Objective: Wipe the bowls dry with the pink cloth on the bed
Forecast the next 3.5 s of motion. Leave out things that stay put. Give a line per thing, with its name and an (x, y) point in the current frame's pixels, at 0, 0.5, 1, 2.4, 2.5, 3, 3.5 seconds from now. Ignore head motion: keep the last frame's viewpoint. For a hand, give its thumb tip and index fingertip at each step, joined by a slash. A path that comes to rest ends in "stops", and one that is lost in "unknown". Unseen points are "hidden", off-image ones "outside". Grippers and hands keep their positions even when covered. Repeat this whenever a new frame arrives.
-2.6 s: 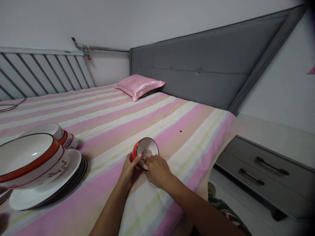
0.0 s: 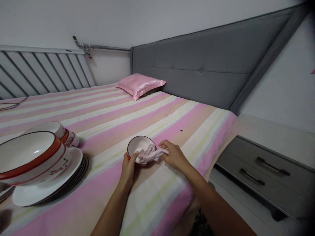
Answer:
pale pink cloth: (150, 155) (161, 152) (180, 146) (173, 149) (173, 150) stops
right hand: (165, 155)/(158, 147) (183, 142)/(177, 133) (162, 145)/(154, 145) (153, 156)/(143, 151) (152, 163)/(143, 164) (148, 173)/(132, 158) (153, 170)/(147, 158)

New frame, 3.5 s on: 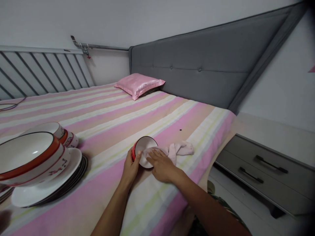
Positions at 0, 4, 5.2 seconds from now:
pale pink cloth: (172, 151) (173, 158) (171, 159)
left hand: (139, 150)/(137, 145) (144, 155)/(143, 152) (142, 153)/(141, 149)
right hand: (153, 169)/(146, 157) (146, 172)/(141, 161) (139, 172)/(137, 166)

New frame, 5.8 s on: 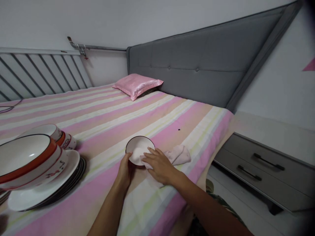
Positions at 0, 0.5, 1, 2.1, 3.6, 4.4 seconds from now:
small red bowl with white interior: (140, 151) (137, 150) (137, 151) (138, 151) (149, 162) (150, 161)
pale pink cloth: (173, 157) (170, 151) (181, 111) (176, 134) (155, 139) (156, 140)
left hand: (134, 152)/(138, 150) (129, 151)/(131, 152) (129, 152)/(132, 151) (130, 152)/(133, 151) (151, 170)/(147, 148) (149, 168)/(146, 147)
right hand: (148, 167)/(140, 160) (174, 137)/(169, 142) (176, 120)/(172, 115) (169, 150)/(164, 149) (155, 157)/(144, 147) (163, 154)/(149, 149)

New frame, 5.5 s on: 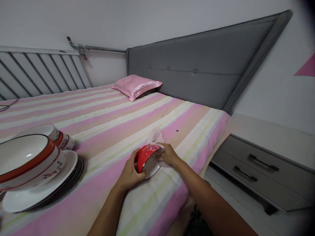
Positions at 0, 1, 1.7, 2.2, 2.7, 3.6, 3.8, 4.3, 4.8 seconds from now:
small red bowl with white interior: (149, 161) (143, 163) (141, 163) (141, 163) (143, 164) (143, 162) (143, 162) stops
left hand: (144, 172)/(144, 150) (141, 169)/(142, 153) (138, 165)/(138, 152) (137, 167)/(139, 152) (140, 170)/(141, 152) (138, 165)/(137, 152) (137, 164)/(136, 151) (142, 170)/(141, 151) (140, 169)/(138, 152)
right hand: (159, 154)/(150, 147) (152, 156)/(143, 149) (153, 163)/(139, 148) (152, 160)/(143, 148) (157, 160)/(140, 151) (155, 155)/(145, 147) (156, 156)/(146, 147) (150, 152)/(141, 147) (154, 153)/(145, 144)

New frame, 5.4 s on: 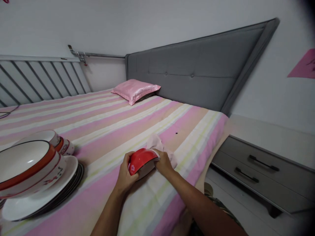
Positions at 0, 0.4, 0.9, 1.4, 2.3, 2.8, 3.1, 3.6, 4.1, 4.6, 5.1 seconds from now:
left hand: (138, 171)/(136, 155) (142, 173)/(140, 155) (140, 173)/(140, 155) (139, 171)/(138, 155) (140, 174)/(140, 155) (140, 171)/(138, 155) (139, 170)/(137, 154) (146, 171)/(140, 154) (141, 172)/(140, 155) (140, 168)/(138, 154) (134, 161)/(135, 156)

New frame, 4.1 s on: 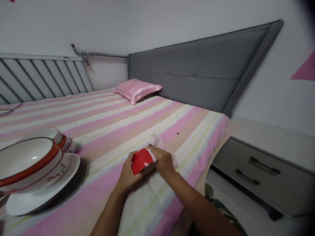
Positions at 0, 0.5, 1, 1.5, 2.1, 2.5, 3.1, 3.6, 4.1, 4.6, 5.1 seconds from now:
pale pink cloth: (157, 144) (158, 143) (158, 145) (159, 145) (161, 149) (154, 155) (159, 146) (156, 144) (155, 145) (153, 147) (155, 145)
left hand: (143, 170)/(141, 154) (141, 167)/(139, 153) (136, 160)/(136, 155) (133, 157)/(134, 154) (134, 156)/(134, 155) (134, 157)/(134, 154) (139, 160)/(138, 154) (141, 162)/(139, 153) (143, 168)/(140, 154) (143, 172)/(143, 155) (142, 167)/(139, 154)
right hand: (154, 155)/(146, 147) (157, 157)/(149, 150) (155, 158)/(151, 154) (155, 157)/(151, 149) (144, 150)/(140, 141) (150, 156)/(148, 140) (154, 154)/(151, 149) (155, 152)/(156, 147) unknown

